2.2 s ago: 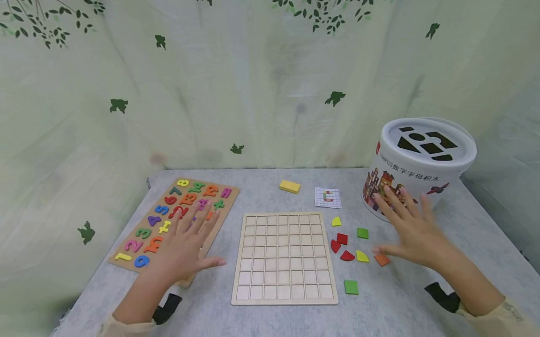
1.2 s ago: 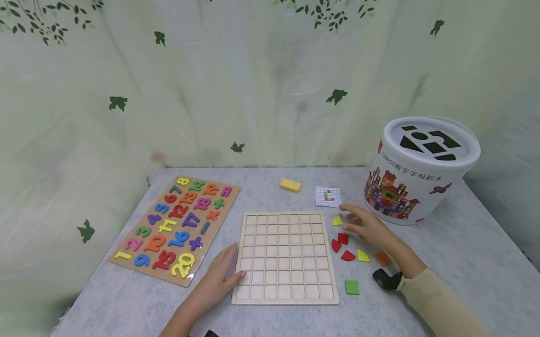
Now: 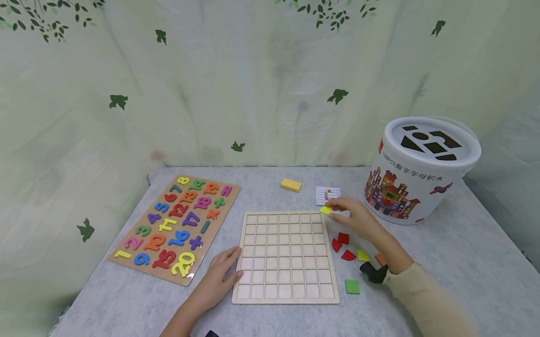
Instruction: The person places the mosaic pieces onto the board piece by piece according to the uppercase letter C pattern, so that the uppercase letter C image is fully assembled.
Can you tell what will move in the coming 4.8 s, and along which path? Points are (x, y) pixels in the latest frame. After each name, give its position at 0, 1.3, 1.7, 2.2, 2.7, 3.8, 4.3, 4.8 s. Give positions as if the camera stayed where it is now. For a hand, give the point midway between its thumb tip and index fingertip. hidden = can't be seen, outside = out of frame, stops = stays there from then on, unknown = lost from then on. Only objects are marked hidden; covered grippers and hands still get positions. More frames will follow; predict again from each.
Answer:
yellow quarter-circle tile: (326, 211) (278, 229) stops
red square tile: (343, 238) (343, 238) (343, 238) (343, 238) hidden (344, 237) (331, 222) (293, 218)
right hand: (318, 211) (269, 229) (269, 230) (273, 225) (305, 215) (334, 236) (323, 223) (287, 218)

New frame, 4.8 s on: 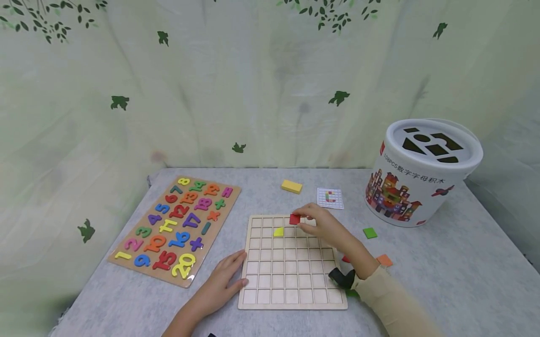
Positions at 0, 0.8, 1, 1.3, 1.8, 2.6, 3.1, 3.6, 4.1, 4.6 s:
red square tile: (294, 219) (290, 231) stops
yellow quarter-circle tile: (365, 258) (365, 258) (365, 258) (365, 258) (365, 258) (364, 260) (349, 239) (310, 220) (302, 229) (300, 230)
right hand: (288, 220) (282, 231) (281, 232) (287, 225) (324, 230) (351, 259) (338, 240) (299, 221) (290, 228) (290, 230)

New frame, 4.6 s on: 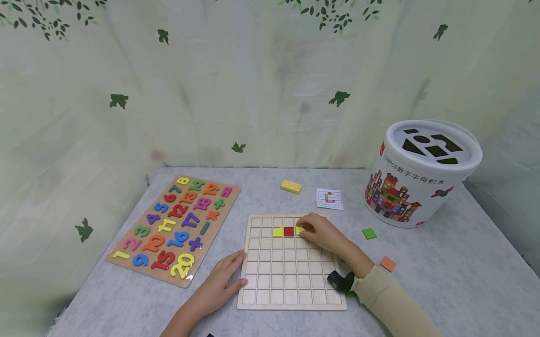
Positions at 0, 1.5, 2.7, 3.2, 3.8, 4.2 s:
green square tile: (369, 233) (370, 234) (308, 218) (280, 234) (278, 242) (277, 242)
right hand: (289, 230) (357, 235) (299, 219) (272, 236) (271, 242) (270, 242)

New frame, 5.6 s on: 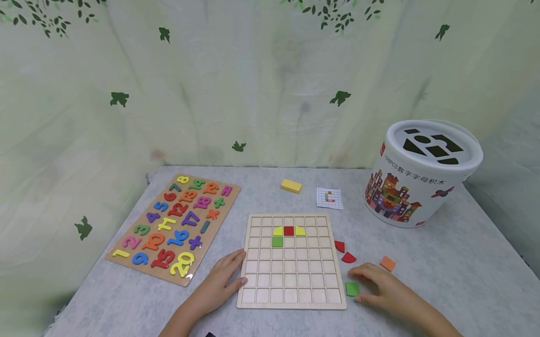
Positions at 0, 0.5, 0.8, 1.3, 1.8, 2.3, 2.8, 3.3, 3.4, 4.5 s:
green square tile: (353, 289) (353, 284) (345, 270) (310, 249) (279, 241) (278, 252) stops
right hand: (341, 286) (341, 285) (335, 272) (302, 249) (272, 244) (270, 254) (271, 252) (297, 236) (307, 235) (328, 242)

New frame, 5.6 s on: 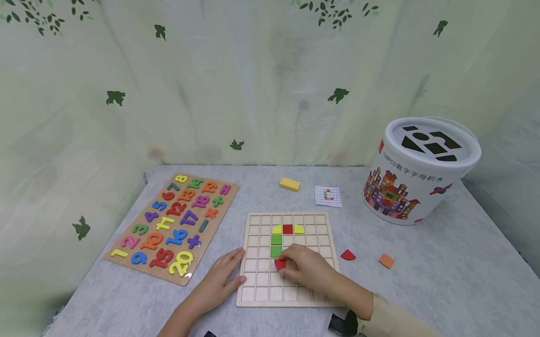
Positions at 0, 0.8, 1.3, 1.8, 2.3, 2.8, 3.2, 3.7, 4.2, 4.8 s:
orange square tile: (386, 261) (386, 261) (386, 261) (386, 261) (386, 261) (386, 261) (382, 258) (335, 256) (301, 264) (293, 264)
right hand: (271, 266) (269, 265) (283, 255) (335, 248) (363, 256) (374, 261) (369, 259) (324, 257) (289, 263) (283, 264)

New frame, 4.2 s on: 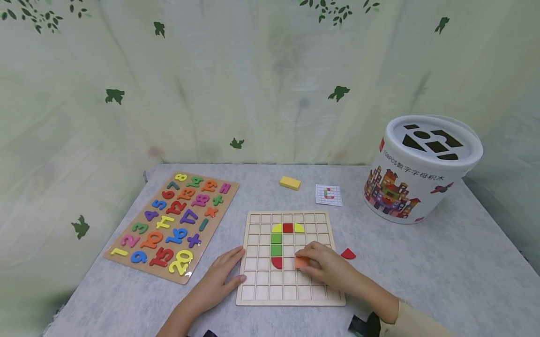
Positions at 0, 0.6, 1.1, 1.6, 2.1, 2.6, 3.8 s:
orange square tile: (301, 263) (293, 263) stops
right hand: (289, 262) (283, 263) (282, 261) (318, 250) (337, 255) (334, 249) unknown

